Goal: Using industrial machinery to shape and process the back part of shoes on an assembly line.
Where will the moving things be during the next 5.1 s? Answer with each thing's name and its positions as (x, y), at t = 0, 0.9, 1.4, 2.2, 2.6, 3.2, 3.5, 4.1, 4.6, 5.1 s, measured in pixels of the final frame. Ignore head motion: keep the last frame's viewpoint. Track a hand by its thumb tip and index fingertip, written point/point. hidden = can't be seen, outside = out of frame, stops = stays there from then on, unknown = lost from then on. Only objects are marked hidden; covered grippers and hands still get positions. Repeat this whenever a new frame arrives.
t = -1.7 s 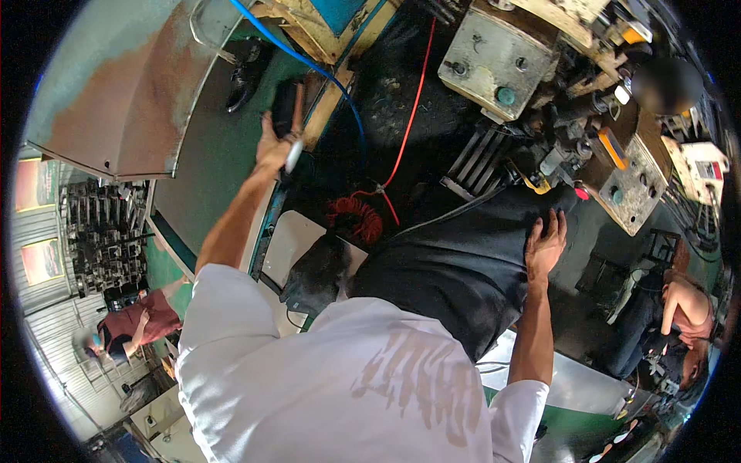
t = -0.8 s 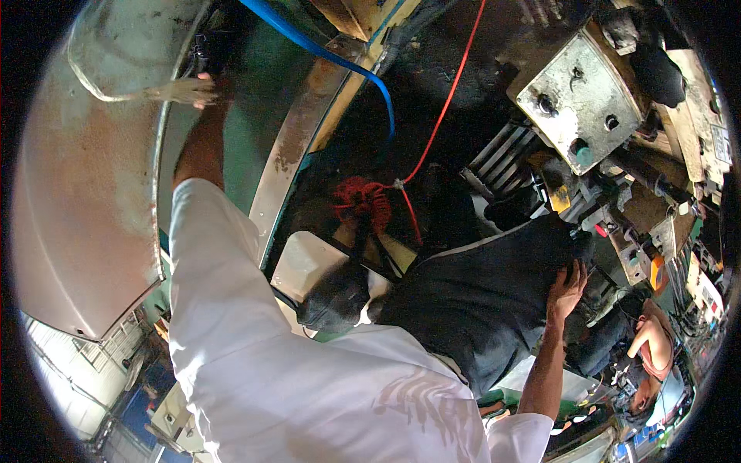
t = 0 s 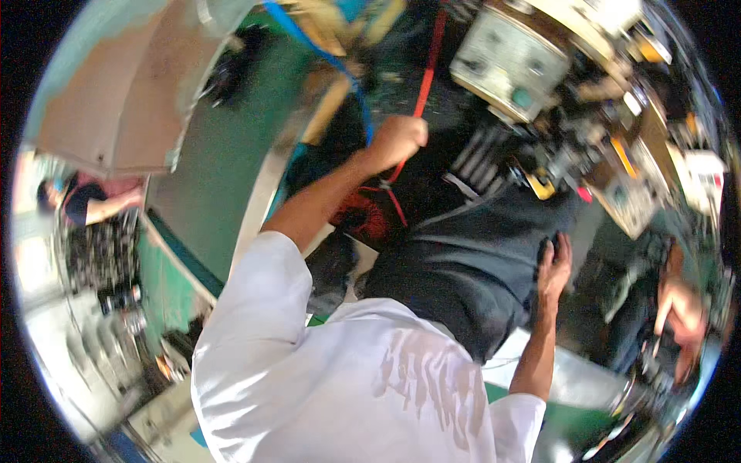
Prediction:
black flat shoe with tan and white bottom: hidden (504, 415) (496, 404) (562, 282) (538, 292) (544, 246) (549, 241) (650, 193) (649, 97) (633, 93)
left hand: (407, 140)/(407, 142) (520, 286)/(519, 291) (527, 293)/(528, 297) (549, 309)/(602, 298) (520, 314)/(582, 296) (568, 208)/(552, 200) (567, 196)/(564, 188) outside outside outside
right hand: (547, 242)/(557, 232) (479, 420)/(493, 431) (491, 399)/(491, 404) (525, 288)/(577, 277) (512, 288)/(563, 279) (502, 287)/(535, 262) (509, 283)/(531, 260) (611, 236)/(645, 211) (620, 118)/(644, 102) (598, 120)/(628, 96)

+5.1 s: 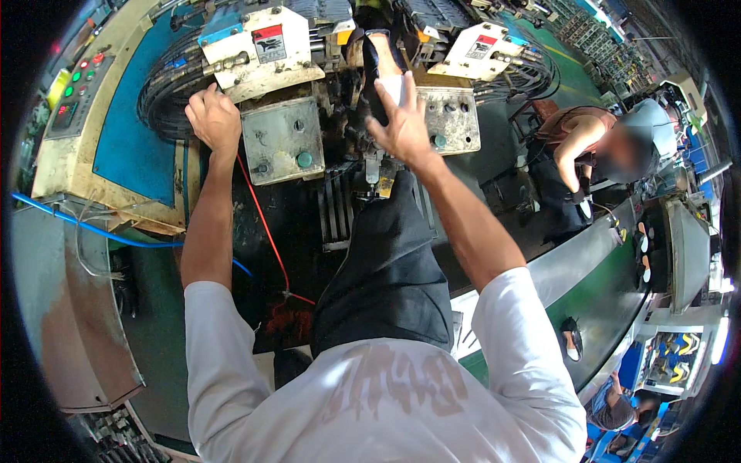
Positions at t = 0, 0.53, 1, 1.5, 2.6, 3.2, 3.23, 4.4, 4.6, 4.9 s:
black flat shoe with tan and white bottom: (384, 72) (385, 39) (386, 11) (399, 13) (403, 22) stops
left hand: (220, 94)/(216, 83) (213, 94)/(211, 84) (208, 101)/(208, 92) (213, 96)/(211, 88) (209, 96)/(209, 89) (209, 97)/(209, 89) (209, 97)/(209, 89) (212, 95)/(210, 85) (215, 95)/(210, 83) (186, 141)/(181, 137)
right hand: (371, 122)/(378, 81) (357, 79)/(364, 45) (353, 48)/(361, 17) (363, 71)/(369, 30) (376, 211)/(381, 195) (377, 213)/(382, 198) (376, 213)/(381, 197) (380, 212)/(386, 196) stops

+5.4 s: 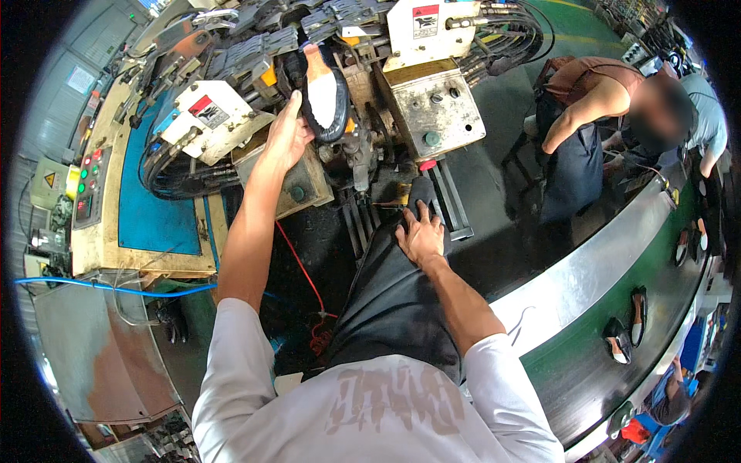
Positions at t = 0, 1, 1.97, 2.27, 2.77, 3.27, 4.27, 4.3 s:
black flat shoe with tan and white bottom: (321, 90) (247, 292) (183, 303) hidden hidden hidden hidden hidden
black flat shoe with tan and white bottom: (617, 341) (617, 341) (617, 341) (617, 341) (617, 341) (608, 343) (539, 353) (536, 348)
left hand: (295, 91)/(313, 98) (282, 285)/(266, 266) (213, 349)/(204, 331) (225, 358)/(220, 339) (220, 328)/(216, 324) (266, 274)/(270, 274) (478, 262)/(488, 252) (487, 266)/(498, 253)
right hand: (400, 231)/(407, 210) (413, 223)/(419, 203) (512, 253)/(515, 240) (525, 374)/(528, 369) (527, 399)/(538, 401) (603, 352)/(621, 341) (535, 355)/(542, 352) (531, 350)/(539, 346)

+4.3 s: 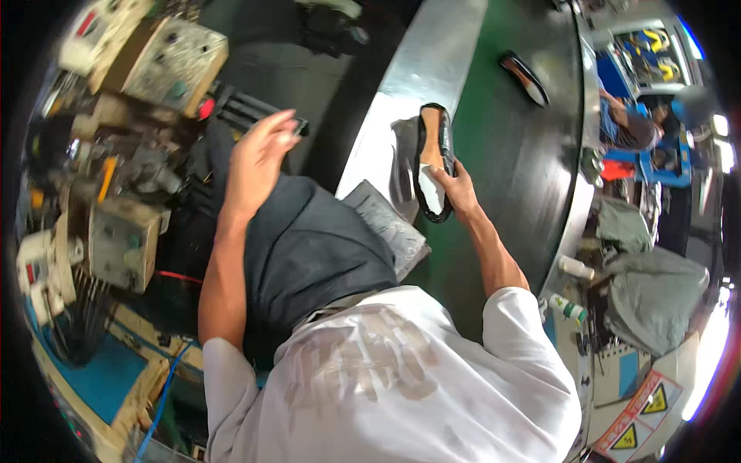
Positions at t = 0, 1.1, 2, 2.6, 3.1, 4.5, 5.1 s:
black flat shoe with tan and white bottom: (434, 162) (207, 239) (232, 191) (224, 201) (174, 225) (50, 185) hidden
left hand: (286, 135)/(290, 115) (211, 260)/(180, 226) (195, 166)/(195, 162) (191, 178)/(195, 172) (153, 223)/(142, 207) (70, 319)/(65, 316) (74, 330)/(72, 325)
right hand: (433, 167)/(441, 158) (265, 235)/(237, 178) (285, 223)/(245, 215) (284, 223)/(243, 224) (251, 242)/(205, 239) (92, 183)/(67, 177) (48, 163)/(35, 159)

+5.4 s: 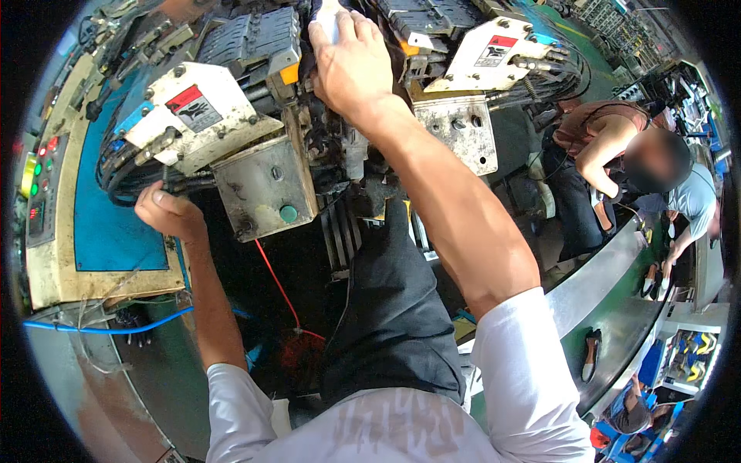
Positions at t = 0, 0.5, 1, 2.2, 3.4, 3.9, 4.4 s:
black flat shoe with tan and white bottom: (332, 25) (349, 44) (349, 44) (349, 44) (349, 44) (349, 44) (367, 108)
left hand: (157, 188)/(158, 177) (161, 183)/(161, 175) (159, 185)/(160, 181) (158, 186)/(160, 181) (168, 178)/(164, 173) (248, 179)/(260, 175) (344, 87)/(352, 92)
right hand: (320, 45)/(319, 16) (385, 249)/(390, 224) (380, 253)/(389, 235) (381, 252)/(389, 235) (386, 254)/(396, 235) (396, 251)/(406, 232) (398, 253)/(406, 236)

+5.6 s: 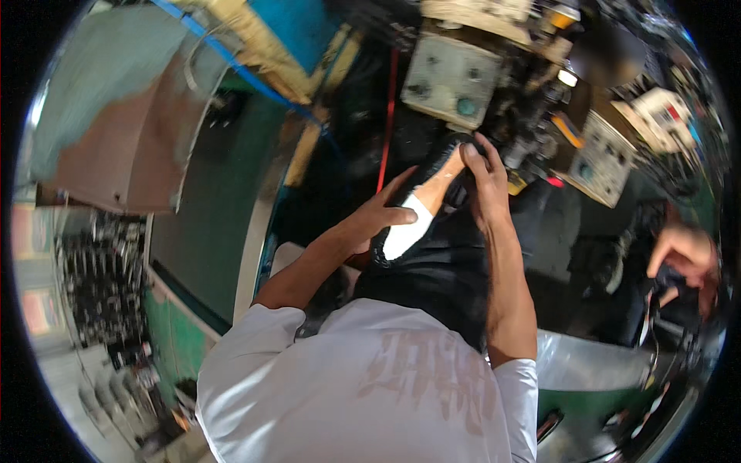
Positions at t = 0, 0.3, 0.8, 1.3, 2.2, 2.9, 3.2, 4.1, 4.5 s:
black flat shoe with tan and white bottom: (424, 199) (260, 166) (229, 112) hidden hidden hidden hidden hidden hidden
black flat shoe with tan and white bottom: (548, 425) (548, 425) (548, 425) (548, 425) (544, 426) (518, 421) (539, 370) (520, 262) (535, 251)
left hand: (410, 215)/(407, 172) (271, 178)/(250, 157) (247, 131)/(248, 110) (254, 144)/(255, 134) (374, 159)/(378, 167) (501, 205)/(503, 210) (574, 305)/(587, 297) (516, 286)/(551, 260) (534, 276)/(564, 246)
right hand: (469, 148)/(470, 139) (472, 210)/(470, 205) (517, 218)/(516, 216) (503, 391)/(502, 389) (517, 436)/(533, 440) (506, 414)/(508, 422) (520, 367)/(529, 367) (491, 263)/(543, 254) (501, 262)/(553, 254)

